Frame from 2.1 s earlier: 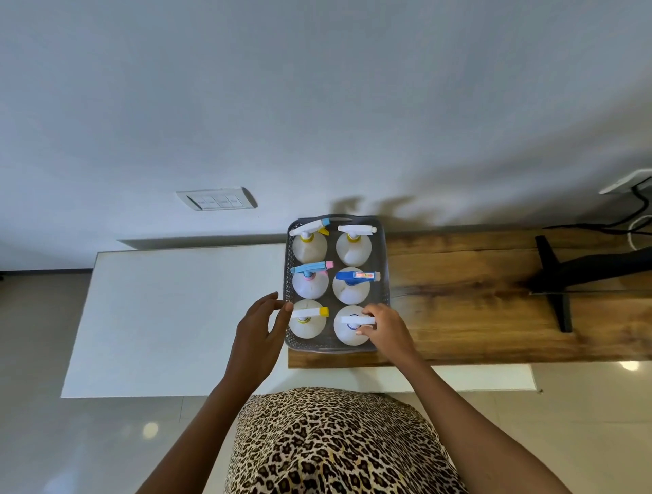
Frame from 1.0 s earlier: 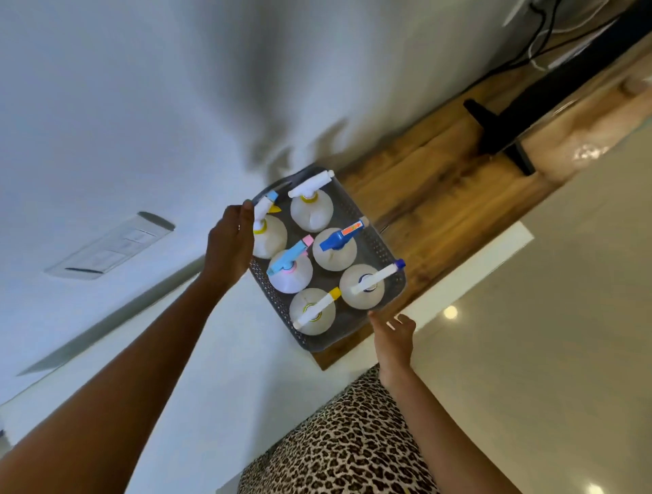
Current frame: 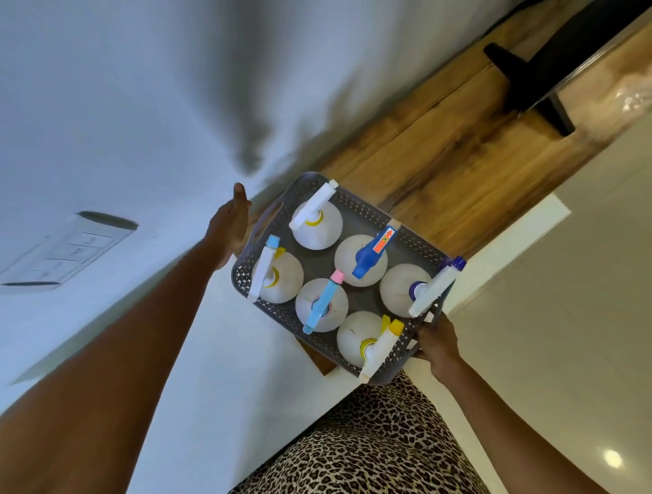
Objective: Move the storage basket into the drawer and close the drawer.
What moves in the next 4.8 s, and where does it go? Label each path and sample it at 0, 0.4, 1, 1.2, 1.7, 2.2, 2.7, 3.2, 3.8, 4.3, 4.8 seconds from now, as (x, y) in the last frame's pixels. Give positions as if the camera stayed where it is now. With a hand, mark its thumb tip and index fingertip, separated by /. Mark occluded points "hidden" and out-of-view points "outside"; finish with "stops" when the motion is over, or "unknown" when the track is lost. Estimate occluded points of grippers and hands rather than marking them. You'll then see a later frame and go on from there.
gray perforated plastic basket with spray bottles: (341, 279) (336, 277) (319, 311) (280, 339) (187, 451) (174, 457) (172, 444) (161, 448) (158, 443) stops
white drawer: hidden hidden hidden hidden hidden hidden hidden hidden (255, 478) (255, 478) (222, 458)
right hand: (412, 323)/(417, 306) (418, 316)/(424, 299) (420, 306)/(420, 287) (379, 314)/(377, 293) (238, 411)/(238, 391) (208, 416)/(207, 405) (206, 408)/(209, 399) (209, 443)/(214, 427) (277, 493)/outside (283, 416)/(273, 418) (282, 407)/(265, 407)

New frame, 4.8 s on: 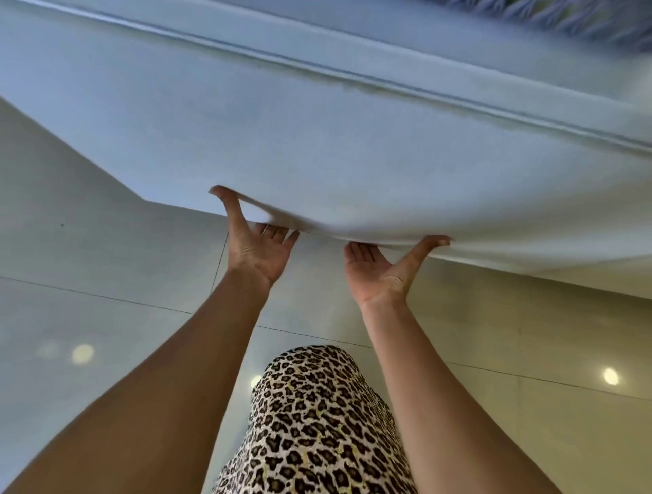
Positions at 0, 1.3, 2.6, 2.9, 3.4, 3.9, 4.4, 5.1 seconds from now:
gray perforated plastic basket with spray bottles: (560, 18) (560, 18) (560, 18) (560, 18) (560, 18) (560, 18) outside (386, 45)
white drawer: (326, 163) (380, 216) (373, 383) (358, 440) (363, 432) (353, 470) stops
left hand: (220, 183)/(273, 209) (152, 384)/(139, 261) outside outside unknown
right hand: (441, 229)/(363, 229) (355, 449)/(374, 387) outside outside unknown

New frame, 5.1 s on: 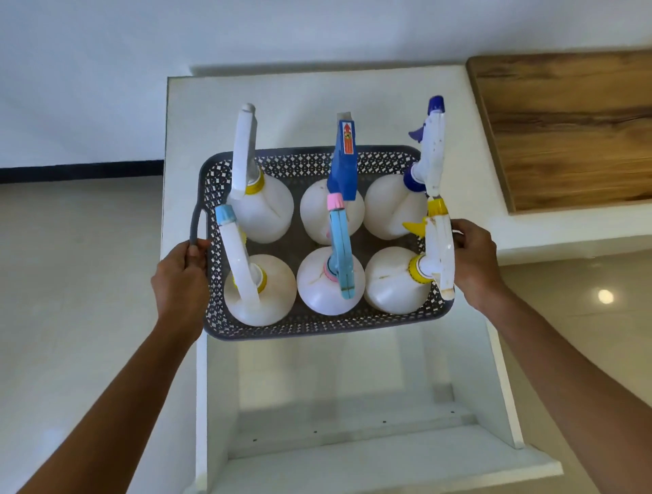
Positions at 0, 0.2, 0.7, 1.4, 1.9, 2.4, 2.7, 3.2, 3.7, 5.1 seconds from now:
gray perforated plastic basket with spray bottles: (326, 242) (342, 296) (359, 388) (343, 355) (340, 350) (342, 362) (342, 362) (342, 362) (342, 362) hidden
white drawer: (357, 385) (357, 385) (357, 385) (357, 385) (357, 385) (357, 385) (357, 385) (352, 373) (351, 332) (335, 275)
left hand: (192, 256)/(211, 258) (213, 326)/(229, 324) (238, 408)/(253, 396) (260, 374)/(270, 369) (254, 378)/(259, 371) (298, 478)/(295, 455) outside outside (320, 470)/(301, 405) (284, 276)/(278, 231)
right hand: (443, 238)/(437, 234) (471, 294)/(464, 285) (465, 387)/(463, 380) (417, 355)/(415, 350) (419, 359)/(420, 347) (397, 455)/(404, 424) outside/(388, 493) outside/(389, 483) (348, 461)/(376, 401) (363, 272)/(369, 225)

